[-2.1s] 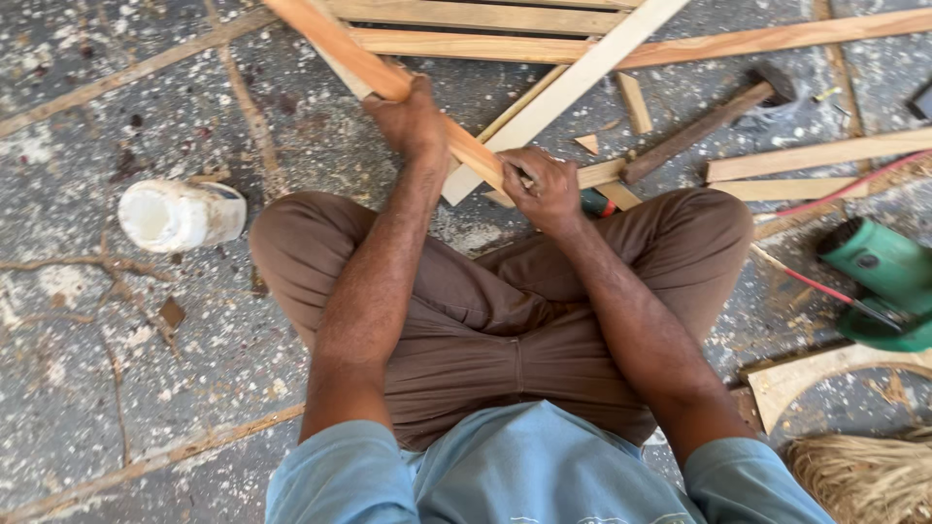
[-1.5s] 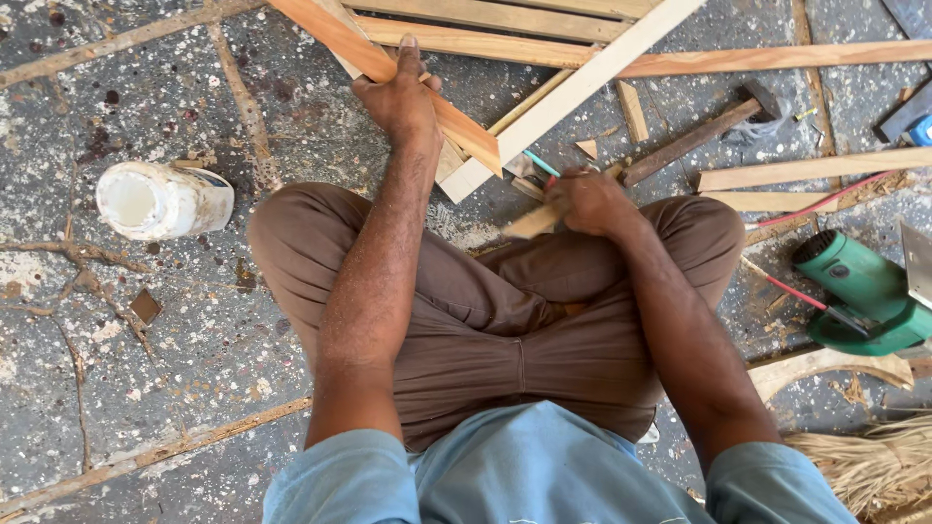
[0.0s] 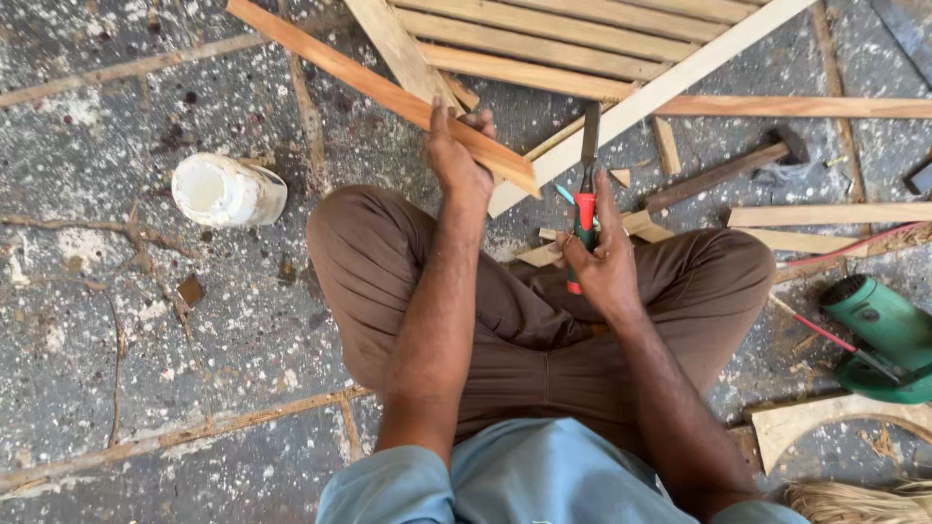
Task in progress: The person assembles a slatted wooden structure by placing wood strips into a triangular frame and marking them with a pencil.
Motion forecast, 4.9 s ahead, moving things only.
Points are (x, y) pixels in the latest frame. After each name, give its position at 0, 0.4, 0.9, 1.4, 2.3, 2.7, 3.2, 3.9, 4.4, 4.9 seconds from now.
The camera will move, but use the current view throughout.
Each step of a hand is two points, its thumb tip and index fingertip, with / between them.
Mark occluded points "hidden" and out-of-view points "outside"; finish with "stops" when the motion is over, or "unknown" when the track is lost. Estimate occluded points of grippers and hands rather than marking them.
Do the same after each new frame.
long reddish wood strip with angled tip: (382, 92) (386, 101) (392, 100) (413, 104) (444, 95) (447, 56) (652, 88) (636, 121) (605, 131) (582, 133)
chisel with red and green handle: (585, 196) (555, 274) (557, 283) (566, 276) (616, 168) stops
left hand: (438, 106)/(458, 107) (425, 117)/(449, 121) (428, 118)/(437, 107) (442, 127)/(453, 114) (477, 106)/(481, 111) (484, 105)/(470, 89) (541, 151)/(536, 124) (538, 131)/(527, 124) (518, 104)/(512, 109) (484, 106)/(484, 105)
right hand: (566, 239)/(607, 179) (547, 306)/(565, 256) (554, 309)/(568, 264) (565, 293)/(574, 255) (539, 207)/(543, 189) (573, 215)/(577, 194) (642, 127)/(655, 75) (633, 142)/(647, 111) (618, 147)/(626, 131) (631, 159)/(640, 134)

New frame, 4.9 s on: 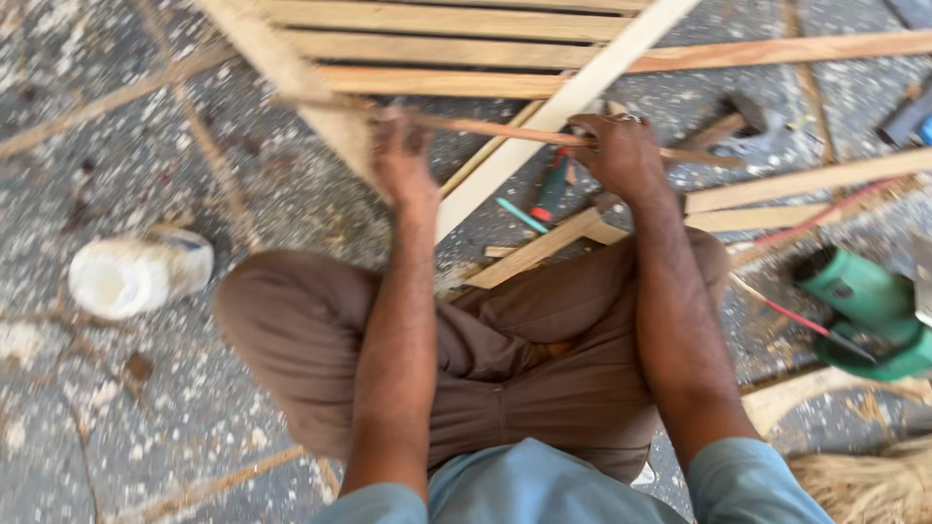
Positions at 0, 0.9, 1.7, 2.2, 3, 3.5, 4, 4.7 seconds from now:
long reddish wood strip with angled tip: (510, 131) (491, 120) (459, 122) (522, 120) (750, 173) (860, 212) (878, 234) (878, 234)
long orange-grained wood strip: (786, 49) (786, 49) (786, 49) (786, 49) (786, 49) (786, 49) (792, 38) (784, 73)
slatted wooden frame: (444, 32) (444, 32) (444, 32) (444, 32) (444, 32) (444, 32) outside outside
left hand: (392, 120)/(397, 114) (387, 131)/(387, 111) (418, 125)/(411, 104) (421, 122)/(432, 97) (559, 162)/(560, 155) (413, 119)/(410, 115) (405, 178)/(405, 180) (389, 177)/(391, 185)
right hand: (569, 152)/(576, 122) (634, 117)/(656, 81) (595, 119)/(588, 93) (574, 119)/(557, 95) (720, 197)/(697, 160) (841, 212)/(825, 199) (663, 81)/(674, 40) (718, 97)/(713, 78)

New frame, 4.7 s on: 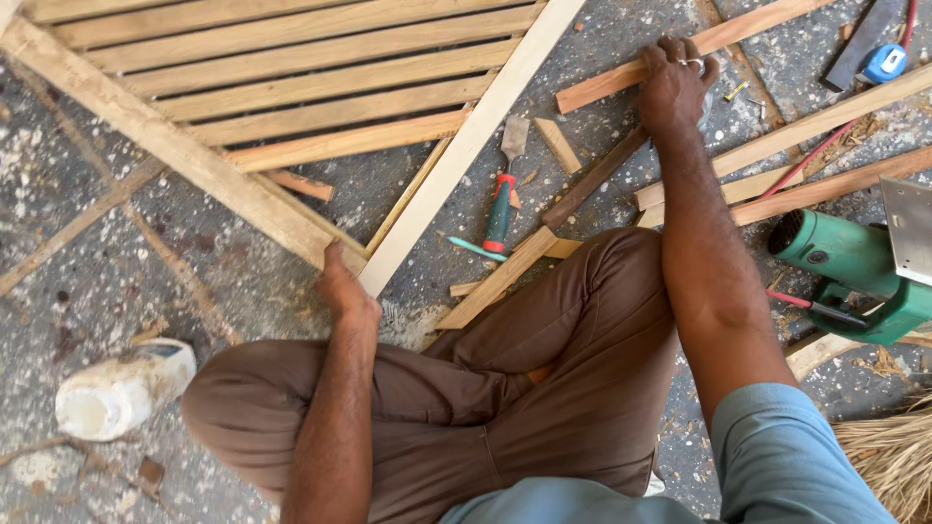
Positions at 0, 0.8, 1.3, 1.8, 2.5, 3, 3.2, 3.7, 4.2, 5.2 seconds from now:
chisel with red and green handle: (505, 180) (505, 180) (505, 180) (505, 180) (497, 224) (497, 234) stops
long orange-grained wood strip: (706, 42) (730, 30) (730, 30) (730, 30) (730, 30) (730, 30) (714, 39) (725, 45) (642, 92) (595, 164)
short reddish wood offcut: (301, 183) (288, 171) (427, 233) (433, 262) (439, 267) stops
slatted wooden frame: (299, 51) (331, 38) (336, 57) (325, 60) (297, 48) (317, 125) stops
left hand: (338, 240)/(348, 243) (316, 236)/(316, 251) (299, 235)/(303, 258) (313, 234)/(319, 250) (317, 227)/(332, 231) (283, 223)/(295, 211) (307, 227)/(307, 218) (375, 205)/(377, 201) (416, 219)/(417, 215) (432, 226)/(425, 208)
right hand: (657, 74)/(646, 56) (307, 182)/(308, 165) (447, 248)/(446, 222) (460, 252)/(446, 239) (486, 254)/(495, 232) (583, 93)/(609, 69) (570, 80)/(595, 66) (590, 86)/(618, 66) (500, 147)/(508, 125) (532, 191)/(528, 183)

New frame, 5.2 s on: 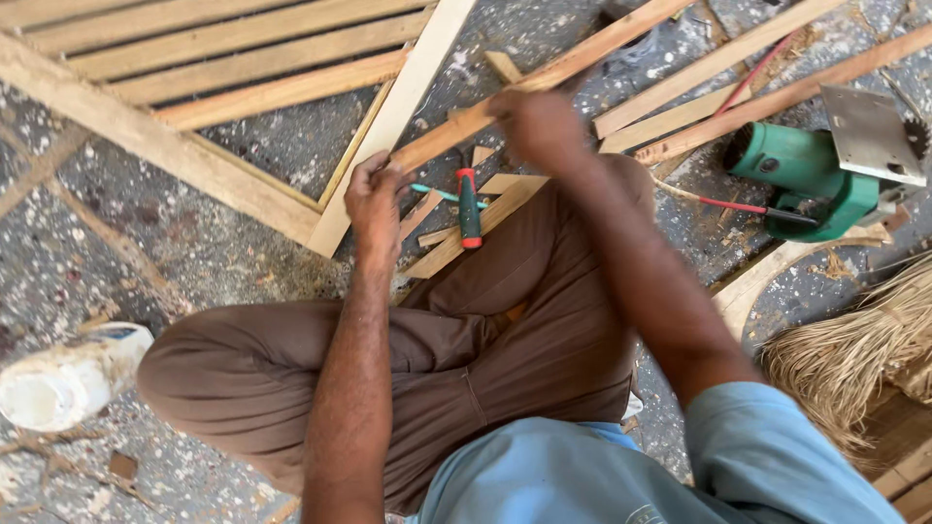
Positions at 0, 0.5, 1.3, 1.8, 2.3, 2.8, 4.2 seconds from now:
long orange-grained wood strip: (561, 68) (561, 78) (613, 54) (556, 105) stops
pale tan wood slat: (673, 118) (678, 133) (563, 39) (344, 149) (313, 138) (297, 144) (300, 140)
left hand: (395, 166)/(385, 151) (419, 169)/(395, 153) (436, 170)/(427, 178) (292, 158)/(307, 141) (270, 152)/(272, 149) (276, 153)/(285, 146) (266, 155)/(273, 154)
right hand: (496, 116)/(491, 108) (647, 162)/(643, 136) (573, 52)/(581, 36) (318, 175)/(294, 138) (374, 145)/(363, 109) (369, 144)/(350, 111) (378, 132)/(365, 88)

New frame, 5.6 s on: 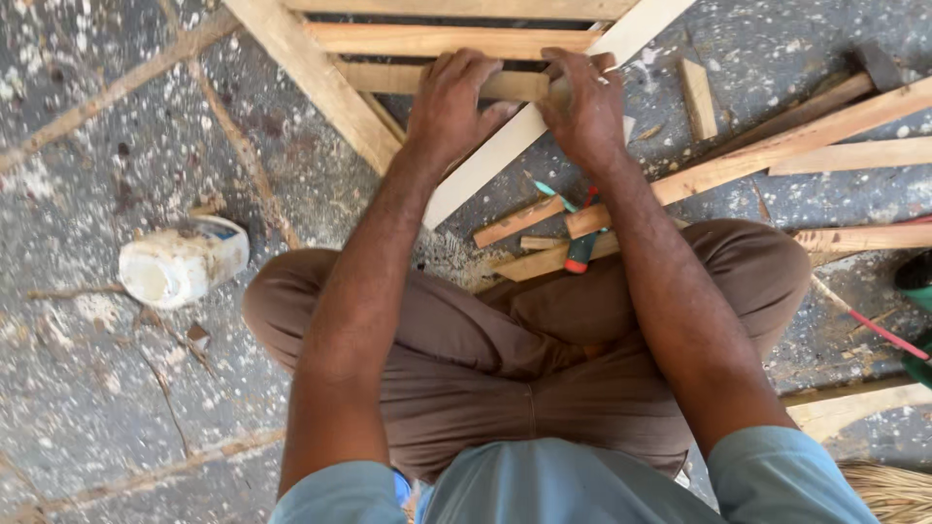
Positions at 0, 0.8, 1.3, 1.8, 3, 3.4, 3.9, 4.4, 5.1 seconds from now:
pale tan wood slat: (441, 80) (416, 104) (419, 109) (421, 110) (411, 113) (403, 111) (403, 114) (438, 111) (444, 111)
small mitred wood block: (698, 99) (698, 99) (698, 99) (698, 99) (349, 55) (325, 70) (329, 82) stops
left hand: (509, 114)/(494, 69) (491, 132)/(485, 97) (489, 136)/(481, 98) (489, 132)/(482, 97) (500, 131)/(489, 106) (502, 114)/(487, 106) (497, 105)/(487, 108) (496, 107)/(481, 107) (504, 123)/(487, 120)
right hand: (542, 115)/(548, 62) (591, 79)/(596, 50) (514, 135)/(509, 87) (511, 129)/(508, 81) (363, 57)/(345, 28) (337, 73)/(330, 46) (340, 87)/(337, 68) stops

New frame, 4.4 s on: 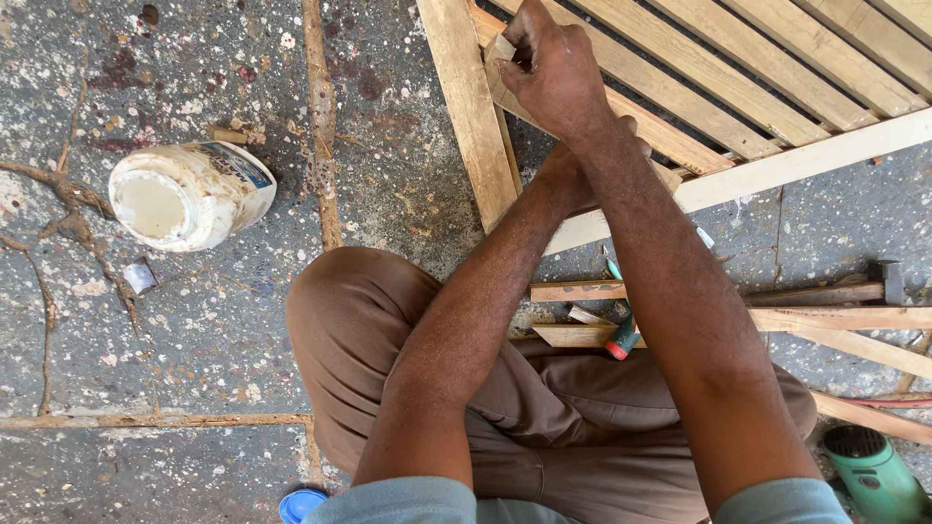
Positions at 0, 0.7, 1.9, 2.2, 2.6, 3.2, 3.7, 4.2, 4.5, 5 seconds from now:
small mitred wood block: (501, 51) (498, 48) (500, 45) (496, 48) (753, 95) (708, 171) (696, 178) (776, 190) (785, 266) (769, 273)
left hand: (646, 166)/(627, 156) (638, 181)/(623, 170) (632, 173)/(626, 163) (629, 175)/(620, 161) (619, 193)/(633, 163) (628, 202)/(638, 160) (626, 203)/(635, 162) (625, 199)/(634, 162) (628, 203)/(642, 165) (632, 201)/(649, 165)
right hand: (499, 61)/(513, 41) (497, 57)/(512, 37) (495, 55)/(510, 35) (491, 59)/(507, 43) (743, 116)/(782, 118) (697, 184)/(726, 168) (682, 186)/(710, 171) (767, 204)/(791, 185) (779, 271)/(801, 242) (777, 272)/(791, 254)

